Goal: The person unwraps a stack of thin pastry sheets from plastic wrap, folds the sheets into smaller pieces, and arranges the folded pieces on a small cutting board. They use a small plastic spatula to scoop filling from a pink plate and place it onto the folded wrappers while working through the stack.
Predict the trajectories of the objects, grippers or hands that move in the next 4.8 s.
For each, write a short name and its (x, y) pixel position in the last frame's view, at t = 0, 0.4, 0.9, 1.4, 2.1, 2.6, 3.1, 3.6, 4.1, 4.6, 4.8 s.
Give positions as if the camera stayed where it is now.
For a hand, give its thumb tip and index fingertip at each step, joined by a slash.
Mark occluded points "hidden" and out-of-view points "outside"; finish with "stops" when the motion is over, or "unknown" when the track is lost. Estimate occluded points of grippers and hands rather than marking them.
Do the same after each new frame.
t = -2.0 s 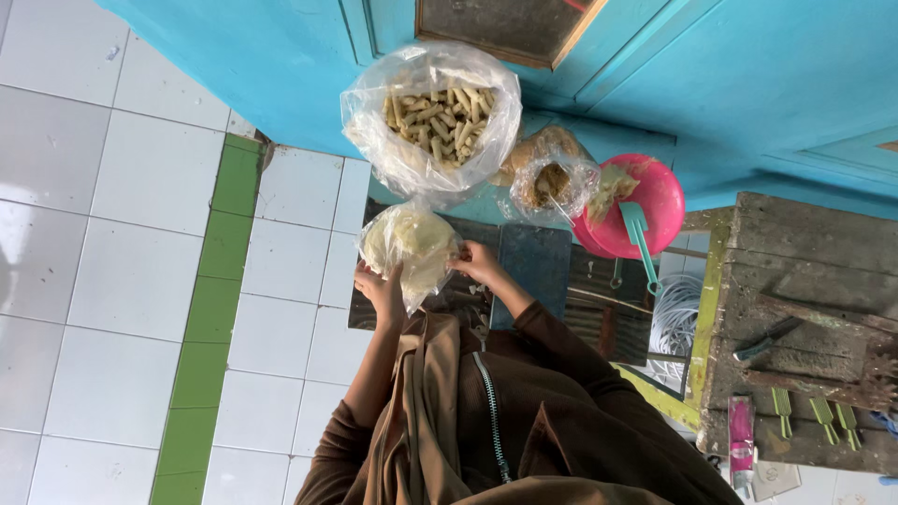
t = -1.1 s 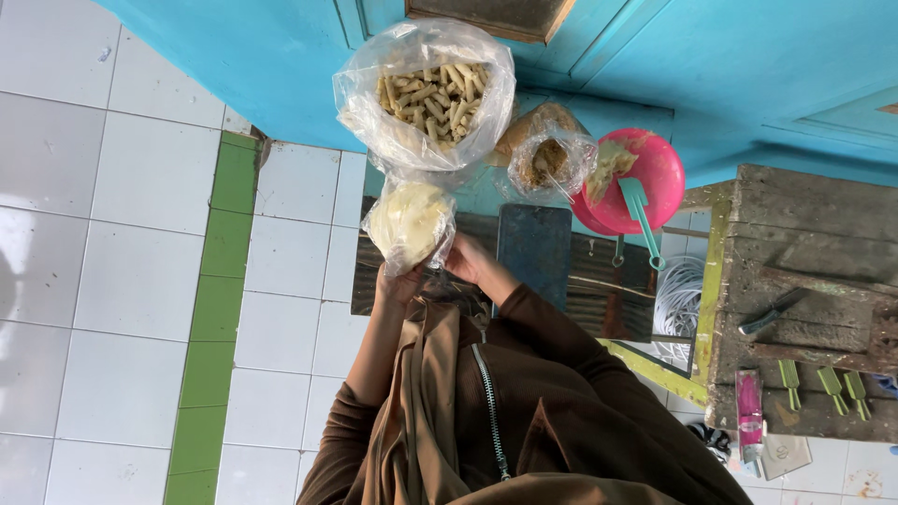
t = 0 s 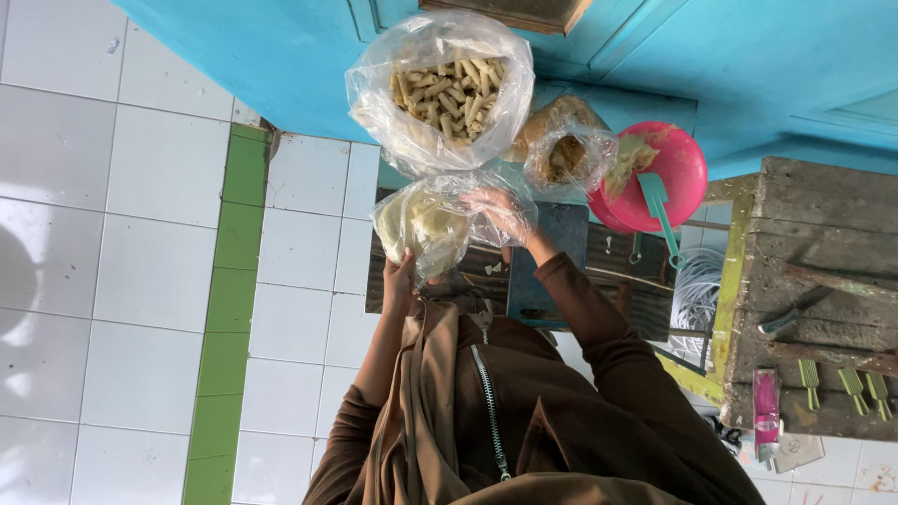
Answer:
plastic bag of round pastry sheets: (422, 229) (427, 225) (428, 226) (427, 224) (427, 225) (432, 230) (411, 219) (353, 241) (380, 235) (418, 215) (410, 213)
stack of cut pastry wedges: hidden hidden hidden hidden hidden (445, 259) (459, 241) (500, 220) (501, 207) stops
left hand: (408, 242)/(409, 235) (412, 241)/(406, 225) (408, 239)/(406, 225) (403, 235)/(401, 225) (410, 233)/(406, 227) (416, 234)/(411, 234) (384, 227)/(383, 222) (326, 250)/(325, 247) (345, 261)/(343, 247) (383, 227)/(384, 215) (381, 215)/(379, 207)
right hand: (463, 208)/(448, 193) (451, 198)/(435, 187) (467, 242)/(462, 199) (465, 256)/(470, 204) (466, 255)/(462, 224) (464, 254)/(465, 227) (464, 244)/(470, 222) (505, 209)/(514, 197) (456, 216)/(447, 193) (447, 214)/(429, 214) (472, 217)/(467, 214)

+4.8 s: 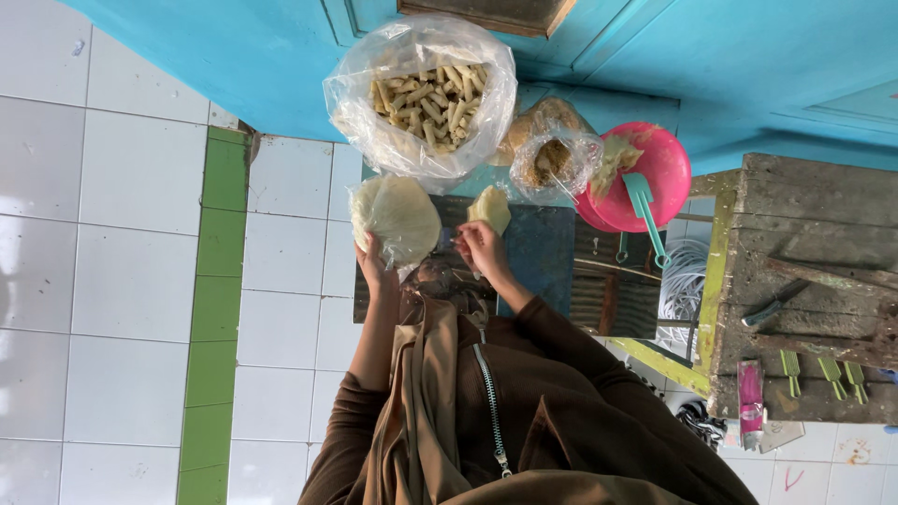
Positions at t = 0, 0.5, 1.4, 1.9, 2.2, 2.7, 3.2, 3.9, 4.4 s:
stack of cut pastry wedges: (490, 209) (486, 216) (516, 222) (528, 225) (519, 231) (506, 243) (499, 230) (485, 234) (476, 229)
left hand: (366, 226)/(363, 216) (456, 222)/(441, 202) (516, 245)/(503, 218) (526, 250)/(516, 227) (511, 244)/(509, 229) (487, 244)/(503, 234) (475, 233)/(491, 222) (468, 237)/(477, 225) (461, 233)/(470, 221)
right hand: (459, 224)/(454, 221) (506, 215)/(504, 212) (519, 221)/(517, 217) (535, 224)/(528, 222) (563, 231)/(551, 228) (544, 239)/(546, 233) (546, 253)/(551, 243) (535, 226)/(538, 207) (515, 185)/(524, 165)

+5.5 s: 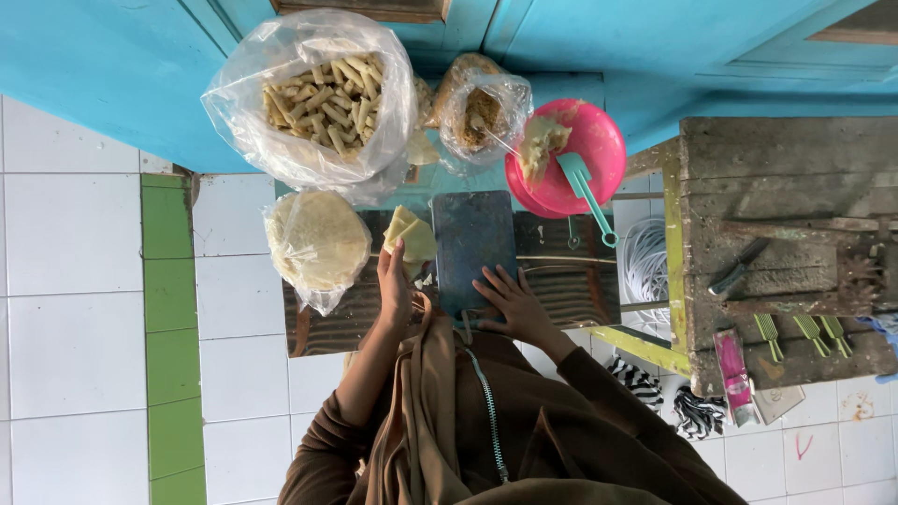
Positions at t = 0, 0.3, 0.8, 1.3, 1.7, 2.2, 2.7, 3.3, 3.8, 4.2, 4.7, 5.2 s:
stack of cut pastry wedges: (408, 236) (413, 241) (425, 238) (382, 239) (399, 235) (422, 238) (428, 229) (414, 240) (406, 236) (411, 232) (416, 226) (419, 228)
blue cutting board: (474, 255) (471, 239) (468, 232) stops
single thin pastry wedge: hidden hidden hidden hidden hidden hidden hidden (492, 194) (469, 189) (465, 192) stops
left hand: (398, 244)/(406, 233) (398, 247)/(407, 233) (392, 251)/(422, 236) (349, 257)/(371, 233) (367, 249)/(388, 229) (385, 250)/(419, 231) (400, 245)/(428, 232) (407, 248)/(412, 236) (401, 244)/(407, 233) (387, 240)/(405, 227) (385, 248)/(417, 234) (425, 244)/(426, 233)
right hand: (481, 327)/(476, 284) (472, 310)/(470, 264) (459, 261)/(459, 255) (443, 325)/(432, 324) (765, 328)/(749, 309) (608, 273)/(612, 262) (448, 254)/(446, 245) (504, 183)/(502, 182) (463, 202)/(458, 195) (452, 211)/(450, 199) (429, 247)/(432, 235) (446, 230)/(440, 228)

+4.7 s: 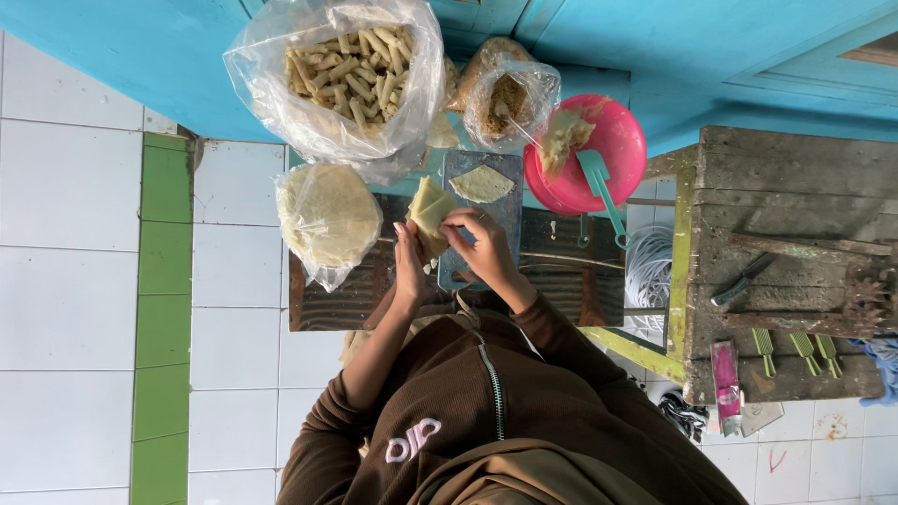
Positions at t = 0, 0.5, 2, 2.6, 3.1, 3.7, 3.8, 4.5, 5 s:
stack of cut pastry wedges: (431, 209) (433, 212) (423, 218) (442, 222) (443, 223) (437, 220) (439, 220) (440, 212) (441, 225)
single thin pastry wedge: hidden (446, 216) (471, 194) (476, 195) (476, 195) (473, 192) (474, 192) (479, 181) (479, 181)
left hand: (397, 229)/(429, 217) (438, 228)/(439, 217) (418, 223)/(423, 218) (442, 229)/(445, 225) (443, 230)/(446, 227) (438, 228)/(439, 221) (439, 227)/(441, 220) (440, 229)/(445, 225) (436, 235)/(444, 228)
right hand: (444, 231)/(448, 219) (461, 216)/(455, 214) (483, 188)/(481, 176) (485, 169)/(479, 164) (473, 159)/(476, 158) (502, 173)/(498, 162) (502, 174)/(500, 165) (464, 227)/(461, 219) (506, 209)/(492, 210)

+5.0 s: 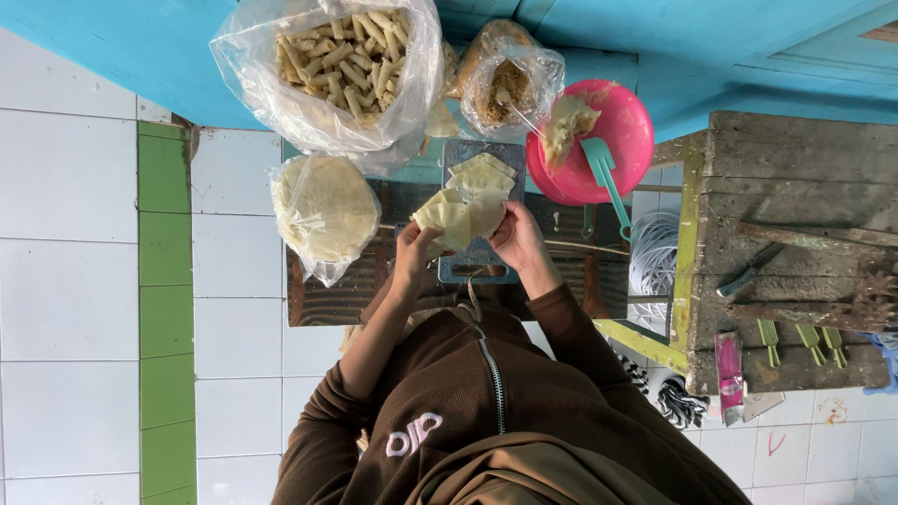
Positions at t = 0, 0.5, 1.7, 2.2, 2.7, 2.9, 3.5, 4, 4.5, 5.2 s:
stack of cut pastry wedges: (442, 219) (426, 211) (436, 206) (404, 203) (402, 203) (406, 205) (422, 205) (436, 201) (436, 202) (434, 214)
single thin pastry wedge: (483, 212) (477, 184) stops
left hand: (437, 229)/(445, 221) (418, 222)/(425, 214) (432, 221)/(439, 211) (388, 219)/(399, 206) (387, 219)/(398, 207) (392, 216)/(402, 211) (402, 220)/(416, 208) (418, 219)/(436, 220) (424, 221)/(439, 218) (426, 227)/(435, 217)
right hand: (509, 201)/(494, 201) (486, 200)/(473, 181) (460, 218)/(461, 208) (497, 185)/(489, 181) (490, 207)/(477, 188) (482, 213)/(469, 196) (483, 200)/(479, 190) (454, 219)/(451, 213) (454, 223)/(452, 216) (521, 187)/(514, 182)

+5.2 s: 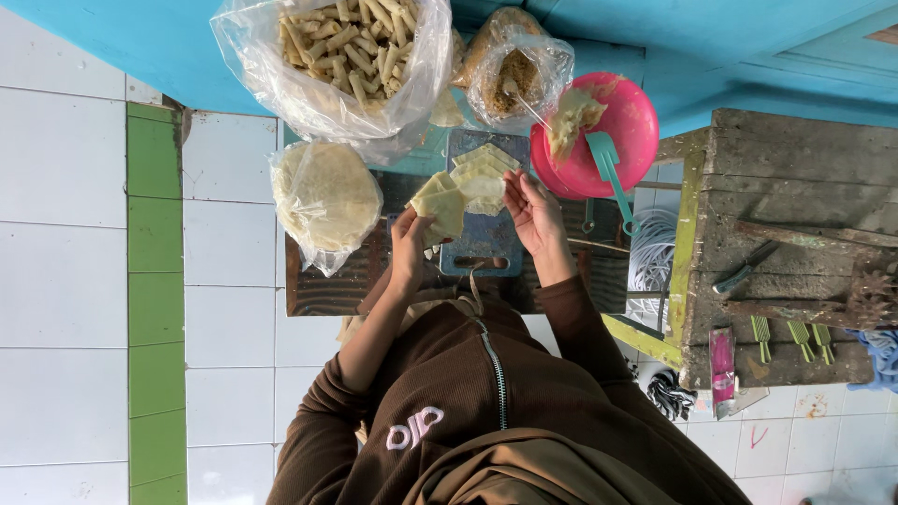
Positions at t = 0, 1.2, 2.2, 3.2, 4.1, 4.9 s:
single thin pastry wedge: hidden hidden hidden (508, 199) (477, 205) (485, 202)
right hand: (526, 179)/(518, 175) (500, 192)/(492, 182) (512, 218)/(499, 202) (530, 187)/(524, 183) (478, 217)/(477, 197) (466, 221)/(466, 210)

